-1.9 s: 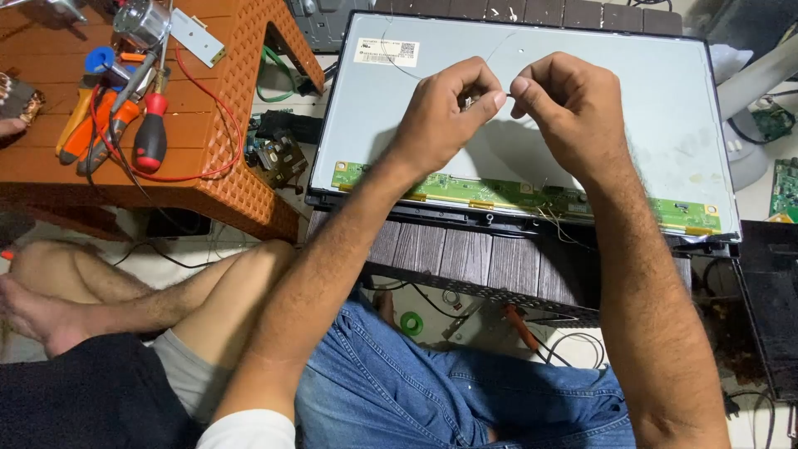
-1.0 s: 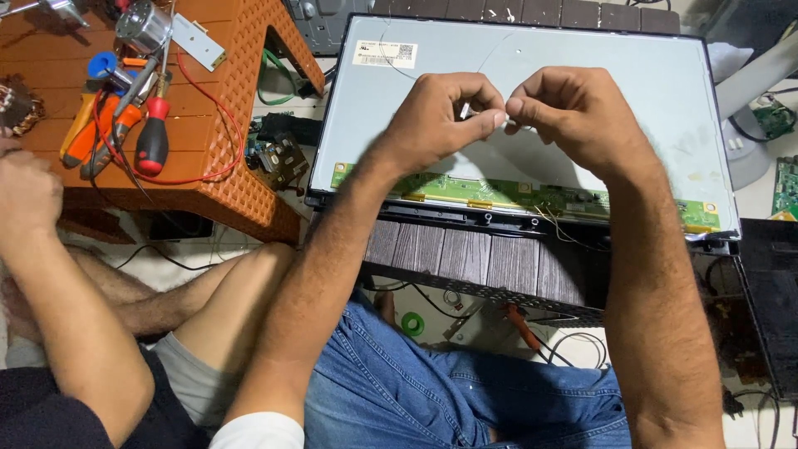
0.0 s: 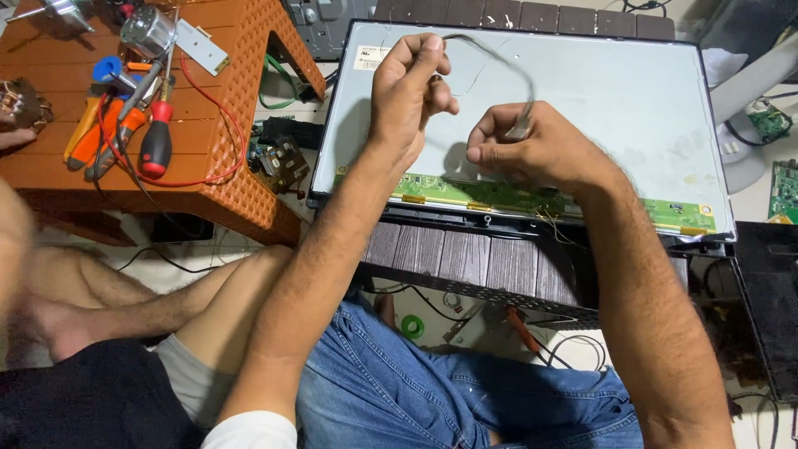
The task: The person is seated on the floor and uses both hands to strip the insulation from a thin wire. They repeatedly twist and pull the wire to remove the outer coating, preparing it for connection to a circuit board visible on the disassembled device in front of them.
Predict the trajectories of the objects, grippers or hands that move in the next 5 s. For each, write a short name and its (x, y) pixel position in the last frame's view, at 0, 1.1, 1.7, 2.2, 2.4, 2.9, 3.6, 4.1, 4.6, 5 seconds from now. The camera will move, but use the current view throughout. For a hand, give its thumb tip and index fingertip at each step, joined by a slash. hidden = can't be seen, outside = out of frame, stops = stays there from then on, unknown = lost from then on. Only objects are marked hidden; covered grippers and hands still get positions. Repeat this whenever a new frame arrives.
grey multi-wire cable with white connectors: (499, 55) (511, 64) (526, 61) (523, 61) (523, 63) (526, 63) (523, 65) (523, 66) (530, 63) (526, 59)
left hand: (437, 42)/(440, 48) (488, 71)/(489, 76) (496, 86)/(502, 62) (489, 79)/(491, 75) (491, 80)/(494, 73) (497, 83)/(499, 79) (497, 87)/(495, 86) (492, 89)/(491, 92) (496, 82)/(498, 111) (495, 79)/(489, 106)
right hand: (469, 152)/(473, 158) (486, 88)/(487, 79) (502, 83)/(497, 79) (501, 83)/(498, 81) (492, 87)/(493, 81) (508, 87)/(499, 85) (503, 92)/(501, 103) (501, 82)/(497, 103) (511, 80)/(505, 94) (509, 78)/(504, 97)

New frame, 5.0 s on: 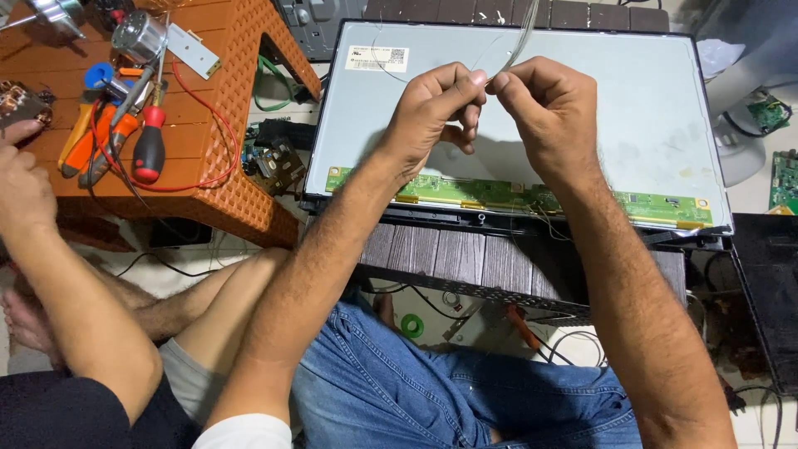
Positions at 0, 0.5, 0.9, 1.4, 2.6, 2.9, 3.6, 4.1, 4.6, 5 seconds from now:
grey multi-wire cable with white connectors: (515, 55) (524, 58) (535, 52) (527, 53) (517, 47) (517, 47) (527, 41) (529, 51) (537, 48) (528, 45)
left hand: (483, 76)/(479, 104) (487, 83)/(477, 92) (475, 67)/(493, 90) (485, 87)/(491, 116) (490, 95)/(475, 110) (487, 92)/(474, 106) (484, 84)/(497, 114) (495, 97)/(488, 108) (490, 93)/(491, 111) (491, 92)/(476, 106)
right hand: (499, 75)/(494, 94) (500, 71)/(493, 93) (513, 65)/(509, 85) (506, 71)/(503, 87) (508, 70)/(508, 83) (501, 78)/(510, 84) (509, 74)/(513, 75) (507, 71)/(513, 78) (511, 71)/(519, 76) (511, 67)/(517, 73)

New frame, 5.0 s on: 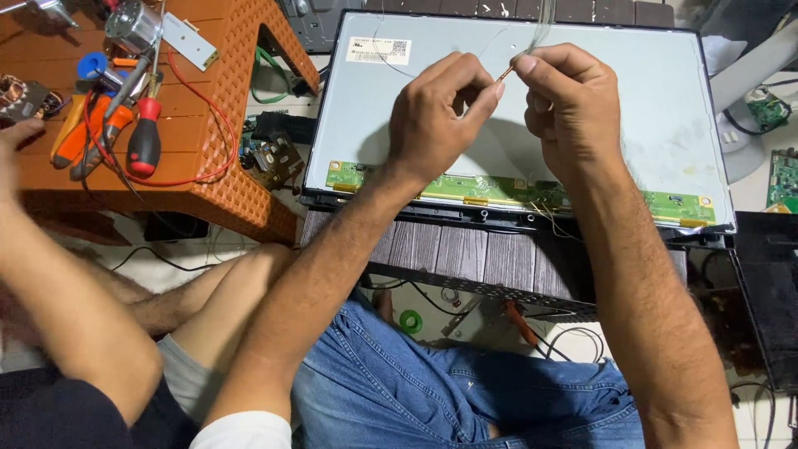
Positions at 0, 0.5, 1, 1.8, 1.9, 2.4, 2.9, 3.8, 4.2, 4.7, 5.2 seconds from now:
grey multi-wire cable with white connectors: (537, 39) (545, 37) (543, 39) (528, 39) (531, 37) (537, 35) (548, 33) (549, 32) (544, 33) (553, 33) (546, 40)
left hand: (498, 86)/(483, 100) (497, 84)/(488, 119) (506, 90)/(485, 112) (503, 92)/(482, 113) (508, 94)/(488, 115) (506, 94)/(492, 109) (471, 57)/(513, 104) (486, 72)/(517, 114) (499, 95)/(486, 109) (490, 76)/(521, 124) (505, 108)/(532, 131)

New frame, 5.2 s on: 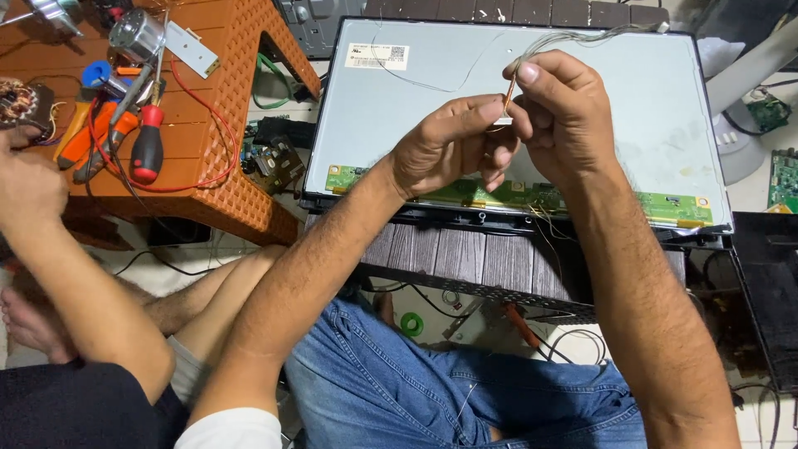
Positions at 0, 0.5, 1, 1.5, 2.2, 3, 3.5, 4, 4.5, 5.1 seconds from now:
grey multi-wire cable with white connectors: (539, 44) (534, 47) (522, 45) (522, 44) (519, 45) (457, 50) (447, 38) (463, 42) (533, 57) (534, 59)
left hand: (499, 110)/(527, 133) (505, 112)/(478, 127) (506, 109)/(477, 124) (504, 104)/(474, 124) (502, 105)/(471, 124) (476, 73)/(478, 79) (457, 52)/(472, 62) (470, 62)/(478, 76) (510, 114)/(518, 127) (498, 125)/(515, 133)
right hand: (521, 67)/(512, 75) (519, 67)/(513, 76) (514, 71)/(509, 78) (510, 74)/(510, 74) (508, 76)/(504, 76) (479, 108)/(489, 114) (465, 115)/(471, 118) (492, 85)/(486, 74) (527, 57)/(527, 68) (523, 57)/(527, 69)

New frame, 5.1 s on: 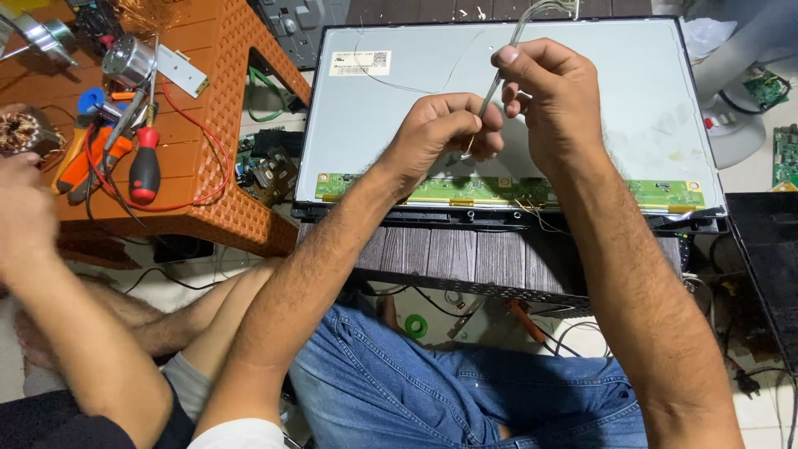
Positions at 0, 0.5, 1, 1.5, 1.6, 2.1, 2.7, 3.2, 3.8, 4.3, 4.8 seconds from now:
grey multi-wire cable with white connectors: (509, 56) (435, 43) (426, 39) (457, 56) (459, 56) (447, 44) (488, 62) (498, 55) (499, 55) (473, 57) (483, 62)
left hand: (478, 124)/(496, 131) (444, 70)/(460, 56) (439, 62)/(452, 54) (457, 85)/(483, 67) (459, 90)/(486, 68) (452, 82)/(470, 66) (480, 108)/(492, 112) (478, 109)/(479, 119) (475, 113)/(470, 123) (461, 92)/(475, 89) (466, 90)/(474, 63)
right hand: (498, 55)/(504, 67) (452, 97)/(464, 85) (494, 50)/(501, 71) (516, 37)/(511, 53) (514, 38)/(509, 54) (519, 36)/(515, 50) (474, 75)/(473, 84) (478, 71)/(481, 89) (477, 72)/(481, 87) (463, 93)/(467, 93) (474, 91)/(475, 94)

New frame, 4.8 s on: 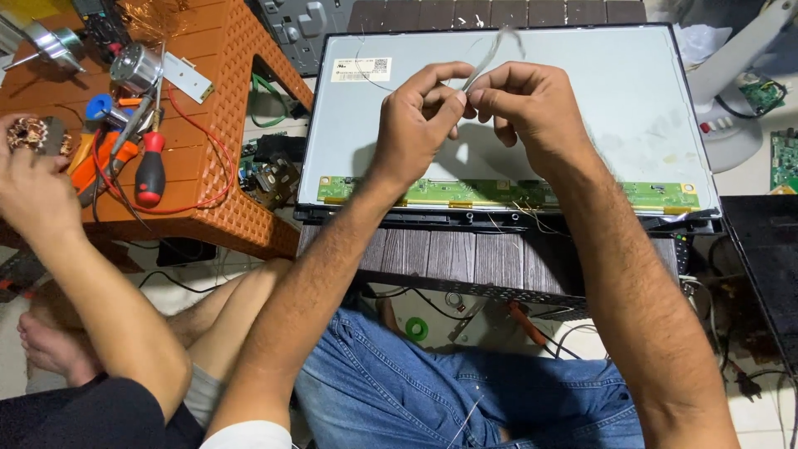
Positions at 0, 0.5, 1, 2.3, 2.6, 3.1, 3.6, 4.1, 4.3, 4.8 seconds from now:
grey multi-wire cable with white connectors: (480, 69) (487, 74) (495, 65) (491, 59) (495, 62) (496, 57) (503, 63) stops
left hand: (464, 96)/(472, 70) (464, 97)/(466, 94) (456, 82)/(473, 101) (471, 96)/(467, 102) (466, 90)/(466, 97) (466, 90)/(464, 96) (469, 94)/(470, 101) (467, 89)/(469, 96) (466, 89)/(471, 96) (471, 95)/(471, 98)
right hand: (472, 96)/(473, 100) (465, 91)/(478, 108) (475, 78)/(499, 96) (474, 85)/(486, 92) (473, 92)/(482, 92) (476, 82)/(485, 89) (477, 89)/(488, 95) (475, 85)/(492, 92) (479, 82)/(495, 92) (472, 92)/(497, 95)

